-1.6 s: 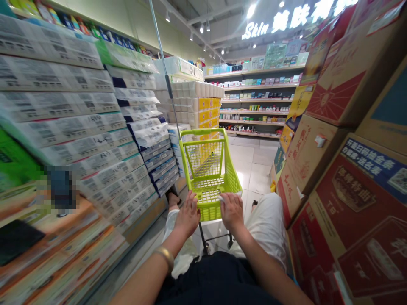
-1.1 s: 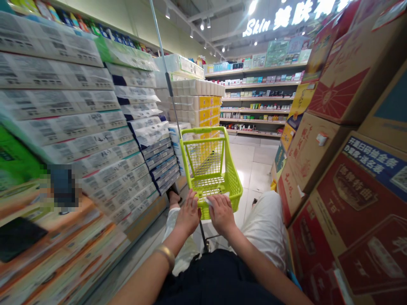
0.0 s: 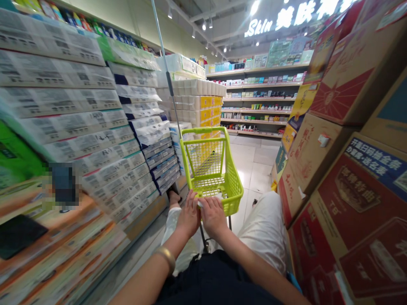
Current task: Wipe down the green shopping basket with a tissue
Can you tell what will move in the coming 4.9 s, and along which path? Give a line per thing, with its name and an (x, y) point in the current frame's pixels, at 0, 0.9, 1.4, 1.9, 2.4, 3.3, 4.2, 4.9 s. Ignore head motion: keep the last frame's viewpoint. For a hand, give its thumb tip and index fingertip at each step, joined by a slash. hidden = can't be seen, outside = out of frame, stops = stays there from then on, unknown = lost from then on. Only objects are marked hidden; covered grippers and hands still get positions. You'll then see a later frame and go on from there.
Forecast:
white tissue: (209, 198) (216, 202) (219, 199) (222, 198) (222, 195) (224, 188) (219, 198) (218, 199)
left hand: (197, 209)/(201, 200) (178, 205)/(183, 191) (206, 220)/(208, 212) (213, 221)/(211, 213) (210, 222)/(210, 216) (209, 225)/(209, 218) stops
right hand: (204, 209)/(199, 201) (212, 211)/(206, 203) (220, 203)/(214, 197) (215, 214)/(210, 212) (217, 208)/(211, 209) (221, 198)/(214, 198) (215, 212)/(208, 211) (215, 208)/(209, 208)

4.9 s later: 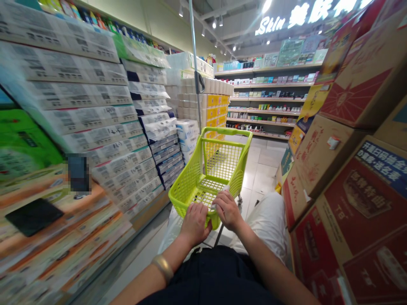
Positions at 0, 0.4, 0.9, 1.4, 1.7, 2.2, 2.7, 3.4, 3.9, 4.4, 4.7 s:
white tissue: (221, 195) (222, 193) (226, 186) (227, 184) (221, 195) (221, 196) (222, 195) (221, 194) (221, 194) (223, 194) (228, 185)
right hand: (217, 204)/(211, 203) (217, 204)/(211, 204) (220, 198)/(213, 198) (222, 193)/(215, 194) (215, 208)/(209, 206) (215, 210)/(208, 208) (216, 208)/(210, 207) (216, 208)/(209, 206) (216, 207)/(210, 207) (218, 207)/(211, 205) (222, 194)/(217, 194)

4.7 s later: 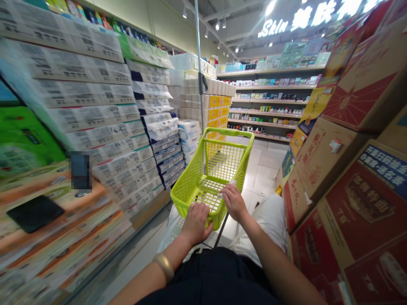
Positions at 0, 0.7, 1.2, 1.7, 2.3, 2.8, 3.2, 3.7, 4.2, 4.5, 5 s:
small green shopping cart: (214, 178) (215, 178) (215, 178) (220, 178) (221, 176) (222, 178) stops
white tissue: (229, 186) (232, 183) (222, 189) (215, 193) (223, 183) (240, 176) (227, 186) (228, 187) (242, 179) (228, 187) (227, 189)
left hand: (210, 221)/(210, 216) (212, 221)/(210, 217) (202, 213)/(199, 216) (194, 201)/(190, 212) (207, 193)/(205, 197) (210, 200)/(208, 201) (206, 204)/(204, 207) stops
right hand: (223, 195)/(218, 195) (226, 190)/(221, 191) (214, 200)/(208, 199) (206, 205)/(201, 200) (216, 189)/(212, 186) (233, 182)/(228, 179) (222, 194)/(217, 191) (220, 194)/(216, 191) (232, 186)/(228, 184) (223, 194)/(219, 191) (219, 198)/(215, 194)

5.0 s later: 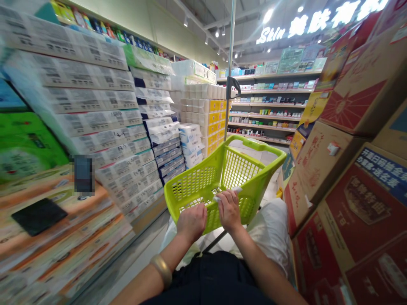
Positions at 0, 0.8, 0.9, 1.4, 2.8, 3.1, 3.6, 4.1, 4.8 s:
white tissue: (228, 192) (239, 185) (248, 179) (241, 182) (247, 181) (231, 191) (248, 181) (248, 182) (237, 188)
right hand: (220, 201)/(215, 197) (233, 193)/(229, 187) (240, 187)/(235, 182) (236, 190)/(231, 186) (239, 188)/(234, 185) (224, 199)/(220, 194) (237, 191)/(233, 186) (239, 190)/(235, 184) (229, 197)/(224, 191)

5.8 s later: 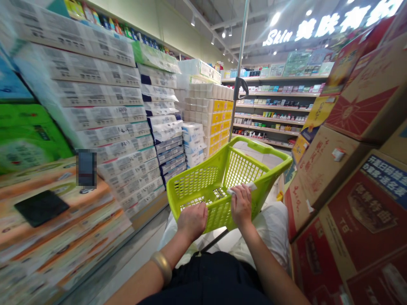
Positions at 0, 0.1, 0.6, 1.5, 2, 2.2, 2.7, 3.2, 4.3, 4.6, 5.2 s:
small green shopping cart: (227, 184) (227, 184) (227, 183) (227, 183) (229, 183) (230, 184) (231, 183) (237, 183) (233, 174) stops
white tissue: (242, 188) (234, 193) (238, 190) (238, 189) (269, 174) (244, 188) (267, 176) (291, 170) (257, 177) (269, 176) (265, 170)
left hand: (206, 208)/(205, 212) (206, 208)/(205, 212) (206, 208)/(204, 212) (206, 209)/(204, 212) (206, 207)/(204, 210) (206, 207)/(204, 210) (203, 204)/(202, 207) (203, 193)/(201, 197) (243, 200)/(248, 179) (254, 200)/(259, 178) (237, 177)/(232, 188)
right hand: (233, 196)/(229, 190) (226, 201)/(221, 194) (229, 198)/(224, 193) (233, 195)/(228, 191) (257, 180)/(253, 177) (237, 193)/(232, 189) (257, 182)/(254, 178) (285, 174)/(282, 170) (262, 180)/(256, 176) (277, 182)/(269, 175) (266, 177)/(259, 172)

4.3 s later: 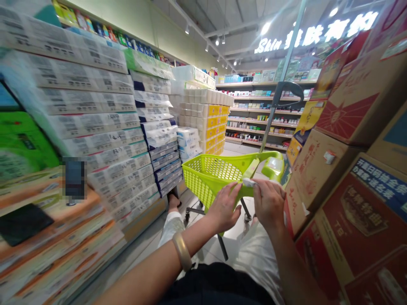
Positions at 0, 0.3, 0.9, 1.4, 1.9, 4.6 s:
small green shopping cart: (228, 180) (228, 180) (228, 180) (224, 180) (219, 180) (219, 181)
white tissue: (252, 183) (264, 181) (259, 176) (241, 176) (231, 174) (237, 186)
left hand: (238, 207)/(243, 185) (250, 206)/(253, 183) (232, 183)/(227, 195) (227, 184)/(223, 189) (221, 183)/(218, 185) unknown
right hand: (257, 186)/(251, 181) (271, 187)/(264, 180) (261, 183)/(254, 177) (242, 182)/(235, 176) (225, 182)/(218, 178) (235, 199)/(227, 188)

